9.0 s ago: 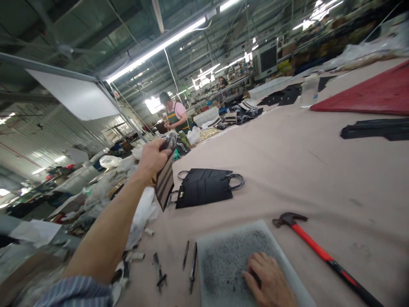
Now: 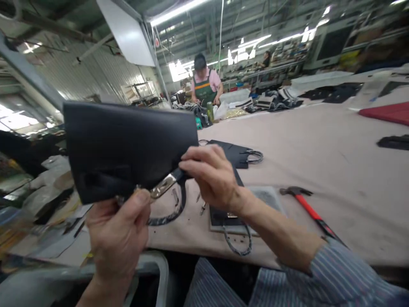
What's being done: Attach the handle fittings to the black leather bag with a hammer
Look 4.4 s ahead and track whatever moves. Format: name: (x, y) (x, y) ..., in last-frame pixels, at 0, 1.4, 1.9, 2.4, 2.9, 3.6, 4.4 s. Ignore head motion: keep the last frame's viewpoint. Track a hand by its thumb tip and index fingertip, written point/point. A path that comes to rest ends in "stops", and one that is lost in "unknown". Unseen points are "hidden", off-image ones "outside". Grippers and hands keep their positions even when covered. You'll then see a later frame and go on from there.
black leather bag with handles and metal clasp: (131, 153) (263, 199) (260, 197) (257, 196) (256, 195) (256, 190) (258, 192)
claw hammer with red and black handle: (312, 212) (312, 212) (312, 212) (312, 212) (312, 212) (312, 212) (320, 222)
thin metal punch rod: (199, 196) (199, 196) (196, 188) (192, 180) (264, 206) (270, 211) (277, 216)
right hand: (194, 174)/(177, 168) (293, 235)/(297, 239) unknown

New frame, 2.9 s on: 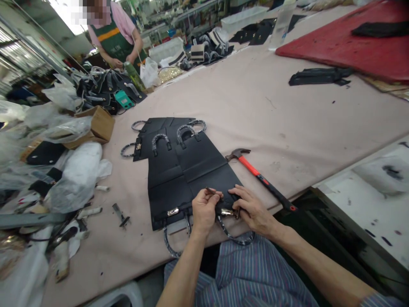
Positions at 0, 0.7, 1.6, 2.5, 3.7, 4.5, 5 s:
claw hammer with red and black handle: (261, 178) (261, 178) (260, 181) (300, 216) hidden (276, 179) (276, 179)
thin metal punch rod: (211, 193) (217, 196) (223, 197) (225, 201) hidden (136, 193) (132, 200)
left hand: (219, 194)/(217, 193) (222, 198)/(223, 197) (224, 201)/(229, 203) (224, 202)/(228, 203) unknown
right hand: (243, 208)/(234, 211) (243, 209)/(234, 209) (252, 181)/(254, 181) (285, 219)/(298, 227) unknown

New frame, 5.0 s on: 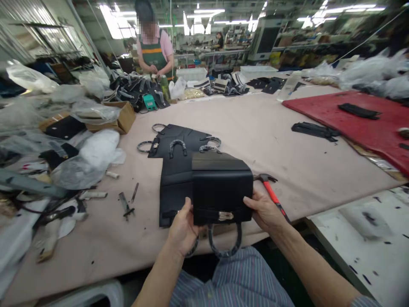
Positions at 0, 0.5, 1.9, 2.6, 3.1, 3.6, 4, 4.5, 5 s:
black leather bag with handles and metal clasp: (222, 186) (216, 198) outside hidden hidden hidden hidden hidden hidden
black leather bag with handles and metal clasp: (176, 186) (176, 186) (176, 186) (176, 186) (187, 184) (187, 186) (187, 189) stops
T-shaped pronged metal punch: (125, 206) (125, 206) (125, 206) (125, 206) (125, 206) (125, 206) (125, 206) (125, 206) (144, 204)
left hand: (191, 197)/(203, 200) (213, 226)/(206, 210) outside unknown
right hand: (242, 198)/(237, 187) (234, 214)/(233, 195) unknown

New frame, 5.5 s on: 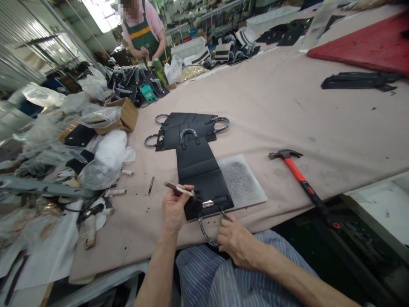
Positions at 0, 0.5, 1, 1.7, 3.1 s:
T-shaped pronged metal punch: (181, 189) (207, 197) (168, 203) (177, 210) (182, 218)
left hand: (189, 191)/(184, 189) (215, 200)/(215, 196) (181, 202)/(179, 200) (186, 208)/(185, 207) (189, 213)/(189, 210)
right hand: (218, 249)/(222, 248) (218, 250)/(221, 247) (222, 246)/(227, 250) (220, 241)/(228, 244) (221, 240)/(226, 243)

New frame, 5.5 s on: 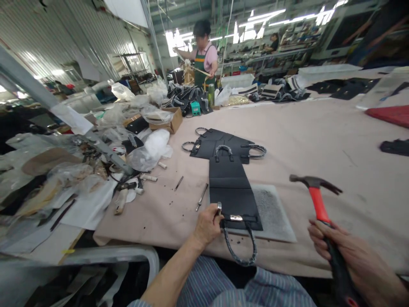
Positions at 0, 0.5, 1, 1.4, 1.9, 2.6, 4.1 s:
black leather bag with handles and metal clasp: (231, 189) (231, 189) (231, 189) (231, 189) (235, 186) (233, 188) (236, 183)
claw hammer with red and black handle: (327, 235) (311, 212) (320, 224) (324, 231) (328, 235) stops
T-shaped pronged metal punch: (219, 210) (218, 209) (218, 209) (216, 209) (214, 208) (217, 211) (230, 197)
left hand: (219, 215)/(222, 213) (218, 215)/(222, 213) (218, 215)/(222, 213) (218, 213)/(222, 210) (219, 211)/(222, 209) (219, 208)/(218, 206) (241, 202)/(240, 203)
right hand: (315, 219)/(312, 229) (283, 223)/(284, 227) unknown

